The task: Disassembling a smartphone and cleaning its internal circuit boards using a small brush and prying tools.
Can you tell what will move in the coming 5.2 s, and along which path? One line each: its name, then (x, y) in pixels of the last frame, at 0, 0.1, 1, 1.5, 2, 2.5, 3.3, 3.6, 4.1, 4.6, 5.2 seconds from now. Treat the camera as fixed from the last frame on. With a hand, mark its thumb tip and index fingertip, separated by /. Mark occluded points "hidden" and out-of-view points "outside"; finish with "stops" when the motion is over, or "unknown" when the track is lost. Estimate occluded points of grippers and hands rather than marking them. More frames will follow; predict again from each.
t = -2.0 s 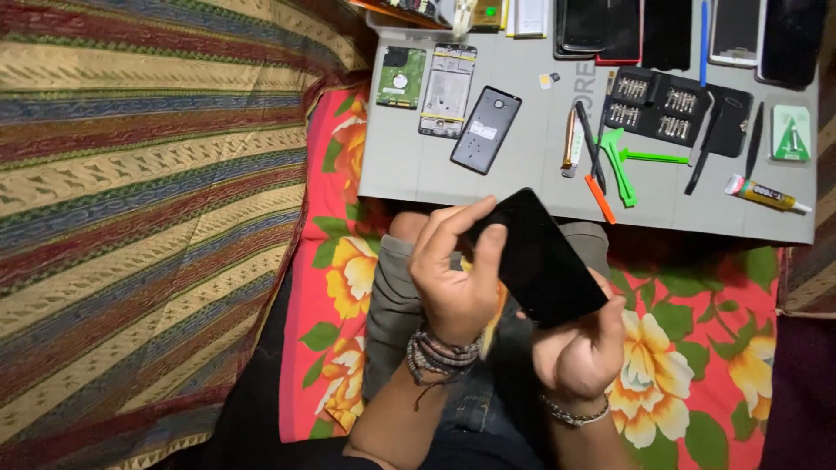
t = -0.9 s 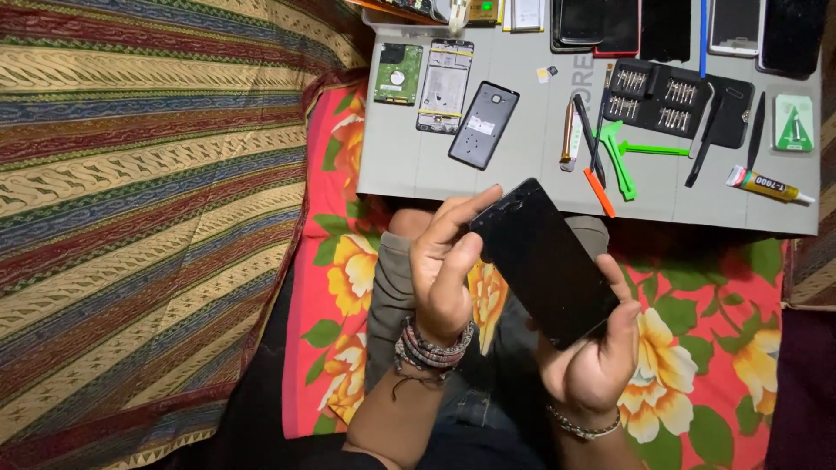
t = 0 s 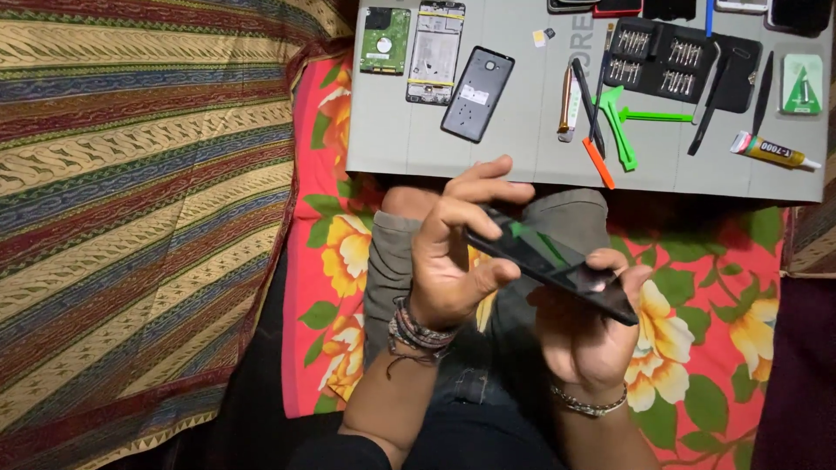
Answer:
black smartphone: (551, 264) (555, 267) (549, 270) (549, 271) (553, 264) (534, 216) (532, 256) (526, 240) (491, 160) (486, 130) (484, 135)
left hand: (521, 271)/(492, 238) (529, 290)/(502, 260) (515, 290)/(498, 270) (519, 294)/(521, 281) (534, 289)/(550, 275) (486, 206)/(477, 163) (515, 241)/(507, 244) (507, 218)/(503, 205) (469, 168)/(496, 139) (451, 132)/(499, 103) (448, 137)/(496, 112)
right hand: (649, 274)/(597, 267) (652, 270)/(596, 269) (656, 274)/(598, 270) (651, 272)/(596, 270) (636, 266)/(598, 264) (571, 278)/(602, 219) (553, 231)/(543, 230) (555, 210)/(544, 219) (507, 193)/(501, 173) (523, 192)/(523, 180) (510, 201)/(512, 188)

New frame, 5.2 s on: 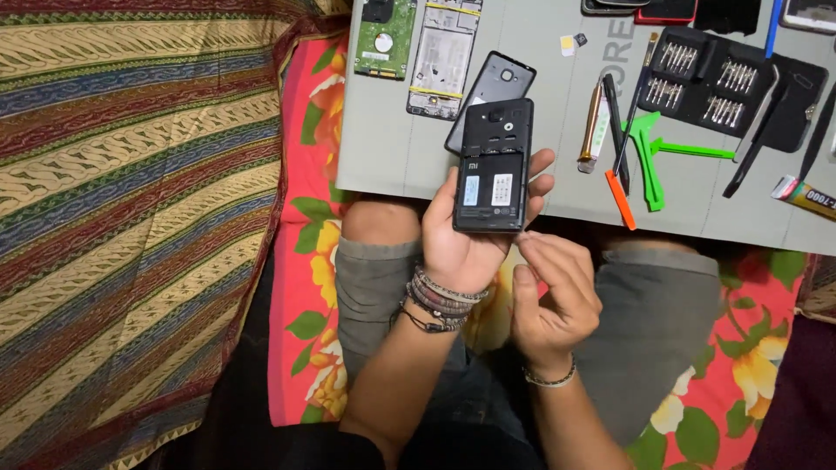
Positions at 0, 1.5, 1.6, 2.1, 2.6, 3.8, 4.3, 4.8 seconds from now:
black smartphone: (494, 166) (534, 137) (544, 133) (534, 136) (535, 138) (536, 138) (535, 132) (529, 132)
flat metal pry tool with white label: (596, 132) (596, 132) (596, 132) (594, 126) (595, 141) (657, 159) (654, 86) (616, 165)
copper precision screwdriver: (589, 124) (589, 124) (589, 124) (581, 102) (595, 78) stops
black spudger stick: (617, 133) (617, 133) (617, 133) (614, 112) (609, 121) (651, 93) stops
left hand: (452, 165)/(510, 140) (524, 123)/(534, 113) (533, 118)/(541, 102) (522, 120)/(545, 132) (525, 122)/(548, 135) (534, 135)/(546, 133) (536, 131)/(541, 134) (533, 131)/(541, 125)
right hand: (516, 261)/(521, 244) (579, 193)/(595, 168) (584, 185)/(602, 155) (575, 172)/(595, 148) (586, 163)/(594, 159) (623, 177)/(649, 168) (687, 95)/(661, 65) (614, 150)/(612, 152)

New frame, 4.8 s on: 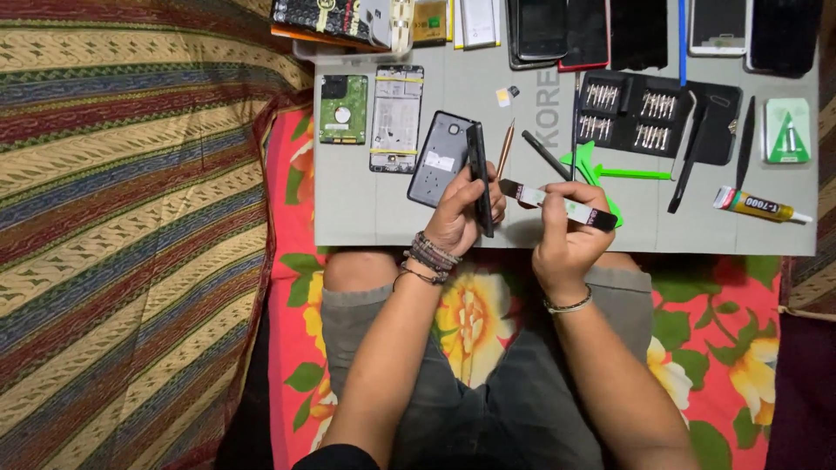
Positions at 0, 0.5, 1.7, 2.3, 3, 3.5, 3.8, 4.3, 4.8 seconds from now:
flat metal pry tool with white label: (558, 205) (547, 220) (560, 216) (578, 191) (567, 203) (566, 213) stops
left hand: (482, 178)/(490, 171) (479, 187)/(489, 173) (502, 198)/(494, 170) (502, 199)/(494, 172) (494, 197)/(495, 171) (491, 199)/(492, 174) (493, 200)/(491, 175) (497, 198)/(491, 169) (503, 202)/(496, 172)
right hand: (554, 192)/(553, 193) (538, 203)/(535, 202) (541, 190)/(544, 189) (554, 179)/(550, 175) (540, 191)/(542, 185) (540, 198)/(542, 192) (536, 199)/(538, 194) stops

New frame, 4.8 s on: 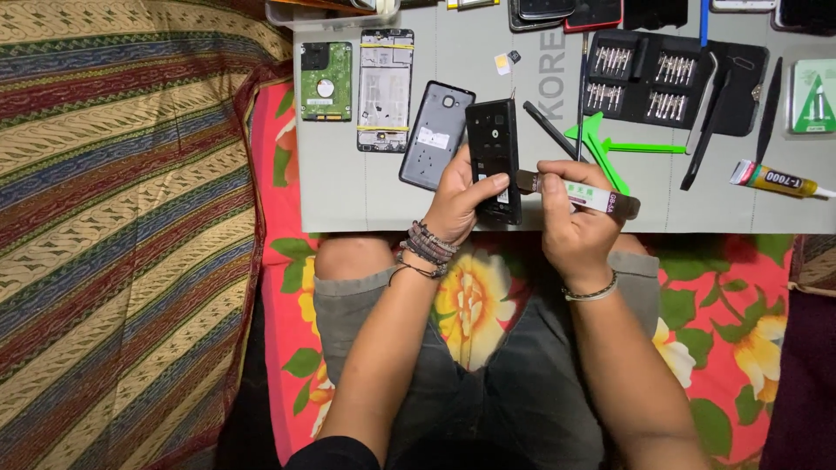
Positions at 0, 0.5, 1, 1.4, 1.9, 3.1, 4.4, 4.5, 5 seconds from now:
black smartphone: (494, 162) (497, 161) (502, 168) (513, 174) (514, 177) (518, 180) (541, 207) (541, 213) (517, 313)
flat metal pry tool with white label: (577, 193) (579, 197) (587, 195) (604, 189) (616, 181) (623, 177) (671, 179) (671, 189) (671, 300)
left hand: (506, 181)/(498, 148) (507, 180)/(500, 150) (518, 188)/(511, 152) (530, 198)/(525, 158) (530, 202)/(528, 158) (526, 205)/(527, 161) (528, 233)/(538, 200) (527, 239)/(535, 208) (512, 340)/(507, 308)
right hand: (546, 173)/(541, 167) (550, 172)/(543, 169) (562, 172)/(554, 163) (580, 165)/(571, 156) (597, 159)/(585, 151) (606, 155)/(594, 147) (636, 176)/(626, 173) (637, 183)/(622, 180) (629, 289)/(604, 281)

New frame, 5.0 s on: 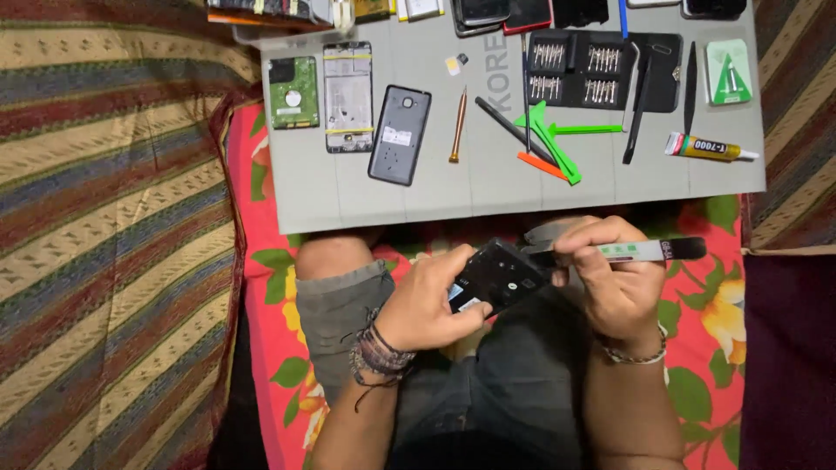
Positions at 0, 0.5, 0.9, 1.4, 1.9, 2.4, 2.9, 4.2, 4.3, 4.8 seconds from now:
black smartphone: (490, 285) (463, 315) (461, 329) (448, 320) (454, 316) (461, 305) (465, 300) (433, 274) (435, 271) (431, 263)
flat metal pry tool with white label: (622, 252) (588, 291) (568, 293) (552, 276) (559, 267) (585, 280) (581, 268) (524, 293) (518, 299) (509, 306)
left hand: (487, 310)/(480, 281) (463, 343)/(445, 323) (460, 350)/(442, 326) (437, 342)/(430, 318) (432, 336)/(459, 284) (432, 320)/(458, 284) (431, 307)/(458, 277) (421, 248)/(418, 223) (419, 242)/(416, 219) (408, 236)/(405, 218)
right hand: (584, 246)/(563, 246) (563, 283)/(538, 276) (532, 288)/(513, 290) (517, 276)/(501, 279) (554, 267)/(524, 279) (573, 282)/(542, 281) (538, 277)/(518, 281) (503, 269)/(491, 273) (490, 271)/(478, 273) (471, 275)/(465, 273)

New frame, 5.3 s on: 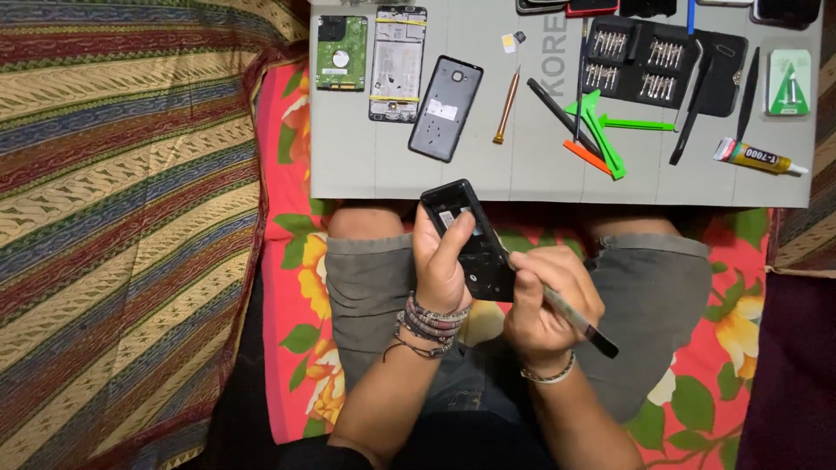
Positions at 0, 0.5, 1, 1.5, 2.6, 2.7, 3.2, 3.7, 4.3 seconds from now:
black smartphone: (468, 243) (473, 243) (473, 254) (472, 250) (496, 264) (499, 265) (497, 266) (491, 273) (485, 275)
flat metal pry tool with white label: (559, 304) (578, 285) (577, 281) (570, 257) (593, 259) (598, 264) (599, 255) (606, 273) (609, 267)
left hand: (466, 218)/(453, 201) (482, 222)/(457, 205) (489, 234)/(470, 213) (487, 230)/(469, 207) (518, 249)/(500, 232) (525, 250)/(509, 234) (519, 260)/(497, 243) (514, 271)/(492, 251) (502, 278)/(483, 267)
right hand: (520, 263)/(513, 257) (548, 256)/(526, 244) (543, 248)/(526, 248) (553, 237)/(529, 241) (588, 240)/(561, 242) (591, 244)/(564, 243) (593, 242)/(560, 245) (594, 258)/(563, 252) (576, 272)/(547, 259)

